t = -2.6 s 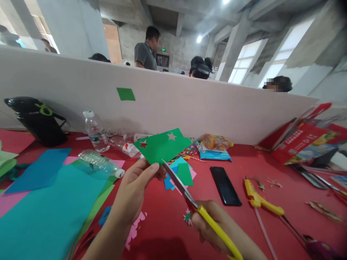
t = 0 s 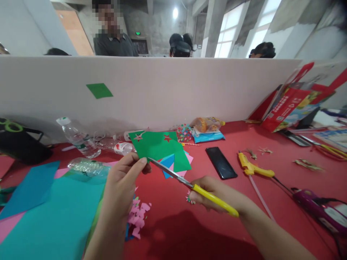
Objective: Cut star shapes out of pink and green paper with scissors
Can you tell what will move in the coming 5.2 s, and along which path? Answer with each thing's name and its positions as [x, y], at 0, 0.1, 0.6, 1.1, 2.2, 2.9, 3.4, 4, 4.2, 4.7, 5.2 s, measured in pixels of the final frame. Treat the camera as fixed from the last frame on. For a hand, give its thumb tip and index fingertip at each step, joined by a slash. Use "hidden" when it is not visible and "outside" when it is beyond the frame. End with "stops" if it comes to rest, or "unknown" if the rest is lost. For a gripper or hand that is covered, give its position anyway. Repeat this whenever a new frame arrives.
yellow-handled scissors: [192, 187] [193, 187] [192, 188] [193, 189] [191, 194] [189, 196] [191, 195] [194, 194] [192, 194] [187, 197] [190, 194]
green paper with star cutouts: [154, 144] [154, 144] [150, 143] [151, 143] [143, 142] [144, 142] [145, 142] [149, 143] [155, 147] [157, 148] [158, 154]
left hand: [146, 158]/[144, 168] [146, 158]/[144, 167] [145, 157]/[141, 166] [144, 158]/[143, 168] [144, 160]/[148, 165] [148, 161]/[151, 168] [147, 161]/[149, 170] [144, 161]/[145, 170] [138, 160]/[138, 170] [142, 158]/[142, 164] [140, 159]/[141, 167]
right hand: [184, 197]/[200, 203] [184, 197]/[201, 203] [182, 199]/[201, 206] [184, 200]/[200, 204] [183, 198]/[191, 216] [181, 200]/[187, 219] [183, 200]/[191, 216] [186, 201]/[196, 213] [184, 201]/[194, 216] [178, 202]/[189, 222] [182, 202]/[192, 211]

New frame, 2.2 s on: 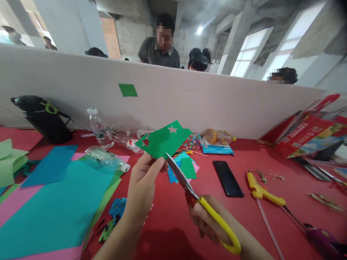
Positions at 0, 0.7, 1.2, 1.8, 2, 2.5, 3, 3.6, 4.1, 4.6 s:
green paper with star cutouts: [164, 141] [165, 141] [165, 141] [170, 142] [174, 148] [176, 149] [175, 154] [175, 156] [175, 159] [176, 159]
left hand: [162, 157]/[165, 163] [165, 159]/[167, 166] [165, 159]/[165, 167] [162, 158]/[163, 167] [157, 157]/[156, 166] [161, 155]/[160, 161] [159, 156]/[159, 163] stops
right hand: [194, 201]/[196, 222] [192, 202]/[192, 224] [195, 203]/[196, 222] [197, 205]/[202, 221] [196, 204]/[199, 223] [189, 204]/[194, 228] [193, 205]/[197, 218] [197, 206]/[198, 217] [195, 207]/[204, 222] [196, 205]/[201, 218]

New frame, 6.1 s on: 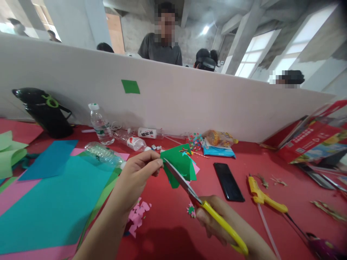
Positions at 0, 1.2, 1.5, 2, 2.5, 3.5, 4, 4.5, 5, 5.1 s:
green paper with star cutouts: [178, 163] [178, 162] [179, 157] [180, 156] [181, 161] [181, 152] [180, 149] [181, 151] [181, 152] [181, 154]
right hand: [192, 209]/[201, 222] [193, 206]/[202, 220] [194, 204]/[202, 219] [194, 204]/[202, 219] [197, 210]/[208, 222] [195, 205]/[196, 226] [192, 206]/[194, 228] [194, 206]/[194, 229] [193, 208]/[195, 227] [193, 207]/[193, 225]

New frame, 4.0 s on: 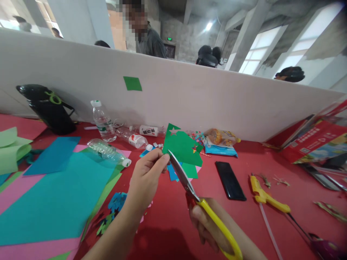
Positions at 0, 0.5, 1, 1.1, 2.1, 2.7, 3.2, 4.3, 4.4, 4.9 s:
yellow-handled scissors: [200, 201] [201, 202] [202, 201] [200, 200] [188, 200] [213, 186] [209, 177] [222, 176] [222, 177] [226, 178]
green paper with star cutouts: [182, 147] [183, 148] [184, 149] [183, 151] [175, 165] [173, 185] [178, 188] stops
small green paper star: hidden hidden hidden hidden hidden hidden [184, 194] [202, 179] stops
left hand: [166, 155]/[164, 170] [169, 155]/[166, 169] [166, 156]/[164, 169] [166, 156]/[163, 169] [166, 169]/[164, 175] [169, 179]/[164, 185] [195, 198]/[191, 207] [202, 179]/[200, 189] [202, 180]/[200, 191] [205, 180]/[202, 193]
right hand: [194, 203]/[195, 225] [196, 203]/[195, 226] [195, 205]/[196, 224] [195, 204]/[194, 222] [176, 198]/[189, 224] [205, 183]/[206, 205] [199, 190]/[205, 196] [206, 178]/[206, 185] stops

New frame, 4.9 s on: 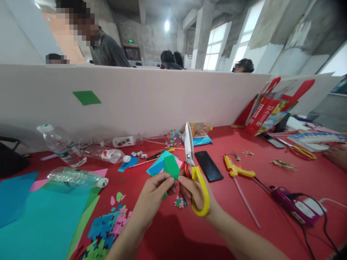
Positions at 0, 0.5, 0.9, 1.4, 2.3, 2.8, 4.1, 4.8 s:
yellow-handled scissors: [194, 169] [190, 178] [183, 184] [187, 188] [189, 188] stops
small green paper star: [176, 178] [158, 170] [142, 155] [149, 159] [152, 160] [152, 160] [151, 162] [151, 165]
left hand: [176, 177]/[175, 189] [159, 168]/[156, 174] [140, 158]/[140, 160] [148, 160]/[150, 167] [151, 161]/[153, 170] [151, 162]/[152, 172] [149, 162]/[151, 170] [149, 163]/[150, 168]
right hand: [178, 175]/[180, 181] [179, 192]/[188, 192] [177, 201]/[185, 201] [181, 199]/[191, 202] [182, 192]/[195, 201] [182, 193]/[197, 201] [182, 191]/[196, 199] [183, 194]/[198, 201]

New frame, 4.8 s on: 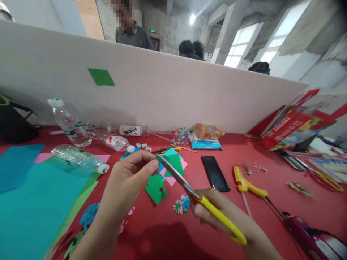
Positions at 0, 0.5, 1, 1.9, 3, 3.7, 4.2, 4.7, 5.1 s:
yellow-handled scissors: [201, 199] [197, 200] [194, 200] [193, 201] [212, 176] [209, 177] [207, 178] [214, 176] [191, 199]
green paper with star cutouts: [156, 189] [156, 189] [156, 189] [156, 189] [156, 189] [158, 187] [169, 161] [179, 153] [151, 140]
left hand: [157, 160]/[156, 166] [159, 160]/[157, 166] [159, 160]/[157, 165] [156, 161]/[154, 168] [184, 193]/[178, 200] [157, 189]/[155, 175] [158, 160]/[155, 163] [169, 158]/[164, 163] [147, 151]/[142, 156]
right hand: [194, 207]/[206, 216] [190, 206]/[193, 221] [188, 204]/[198, 220] [180, 208]/[190, 220] [200, 177]/[204, 195] [194, 178]/[200, 195] [192, 182]/[200, 195] [198, 193]/[202, 200] [183, 214]/[196, 219]

